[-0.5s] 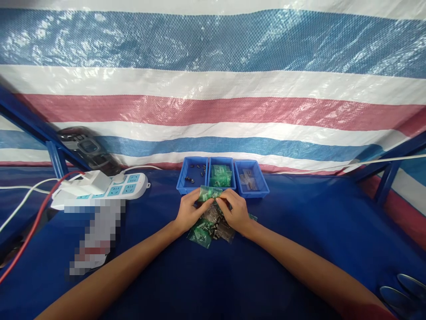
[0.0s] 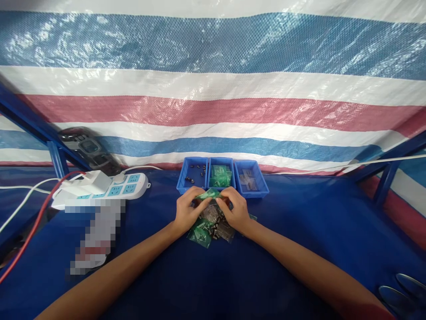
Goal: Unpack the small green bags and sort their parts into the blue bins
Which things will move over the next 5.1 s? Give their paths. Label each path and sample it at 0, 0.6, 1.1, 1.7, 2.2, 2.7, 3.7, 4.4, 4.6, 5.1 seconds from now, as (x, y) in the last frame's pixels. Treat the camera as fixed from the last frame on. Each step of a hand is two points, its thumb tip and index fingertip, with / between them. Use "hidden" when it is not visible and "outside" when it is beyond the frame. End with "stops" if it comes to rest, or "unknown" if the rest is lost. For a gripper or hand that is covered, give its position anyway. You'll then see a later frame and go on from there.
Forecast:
left hand: (210, 199)/(208, 199) (209, 200)/(209, 202) (211, 201)/(212, 199) (211, 199)/(209, 206) (213, 202)/(210, 205) (213, 201)/(211, 202) (210, 200)/(211, 200) (211, 200)/(206, 209) (214, 204)/(210, 209) (210, 199)/(207, 201)
right hand: (219, 200)/(219, 202) (217, 201)/(223, 207) (222, 198)/(221, 200) (221, 197)/(223, 203) (222, 195)/(226, 204) (220, 196)/(221, 202) (223, 197)/(221, 200) (220, 199)/(226, 208) (222, 196)/(229, 207) (218, 201)/(221, 206)

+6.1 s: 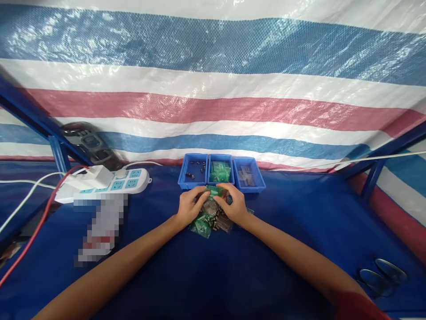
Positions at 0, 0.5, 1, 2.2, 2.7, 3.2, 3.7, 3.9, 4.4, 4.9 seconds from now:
small green plastic bag: (214, 190) (214, 191) (220, 171) hidden hidden hidden hidden hidden hidden hidden
pile of small bags and parts: (212, 217) (212, 217) (212, 217) (217, 219) (219, 215) stops
left hand: (208, 195)/(209, 192) (209, 194)/(210, 189) (203, 190)/(203, 185) (210, 243)/(220, 201) (220, 235)/(221, 197) (222, 226)/(220, 203) (222, 222)/(222, 196) (222, 224)/(222, 195) (211, 233)/(213, 201) (215, 225)/(217, 197)
right hand: (216, 197)/(217, 189) (220, 192)/(217, 194) (226, 170)/(222, 173) (226, 241)/(223, 198) (222, 230)/(222, 198) (222, 219)/(221, 197) (224, 216)/(223, 194) (223, 220)/(225, 191) (237, 226)/(236, 202) (237, 217)/(233, 209)

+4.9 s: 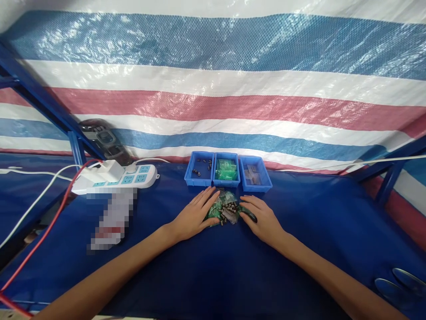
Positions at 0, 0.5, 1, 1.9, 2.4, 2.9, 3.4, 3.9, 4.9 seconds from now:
left hand: (219, 220)/(222, 193) (217, 193)/(222, 190) (215, 183)/(219, 181) (221, 191)/(225, 187) (220, 190)/(224, 186) stops
right hand: (242, 214)/(238, 206) (236, 209)/(236, 210) (230, 187)/(227, 186) (230, 187)/(226, 184) (238, 188)/(231, 188) (227, 187)/(223, 186) stops

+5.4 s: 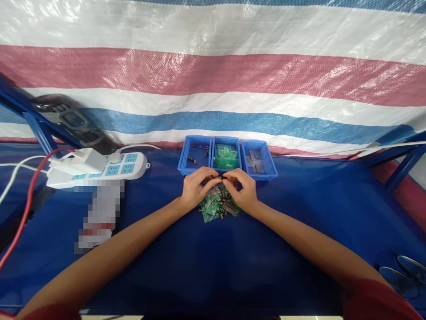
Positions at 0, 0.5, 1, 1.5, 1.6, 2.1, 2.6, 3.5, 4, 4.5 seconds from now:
left hand: (220, 181)/(218, 177) (219, 182)/(217, 179) (218, 181)/(217, 180) (218, 181)/(223, 174) (218, 181)/(223, 175) (218, 180)/(221, 176) (218, 181)/(221, 177) (219, 182)/(224, 173) (216, 180)/(219, 173) (215, 180)/(217, 168)

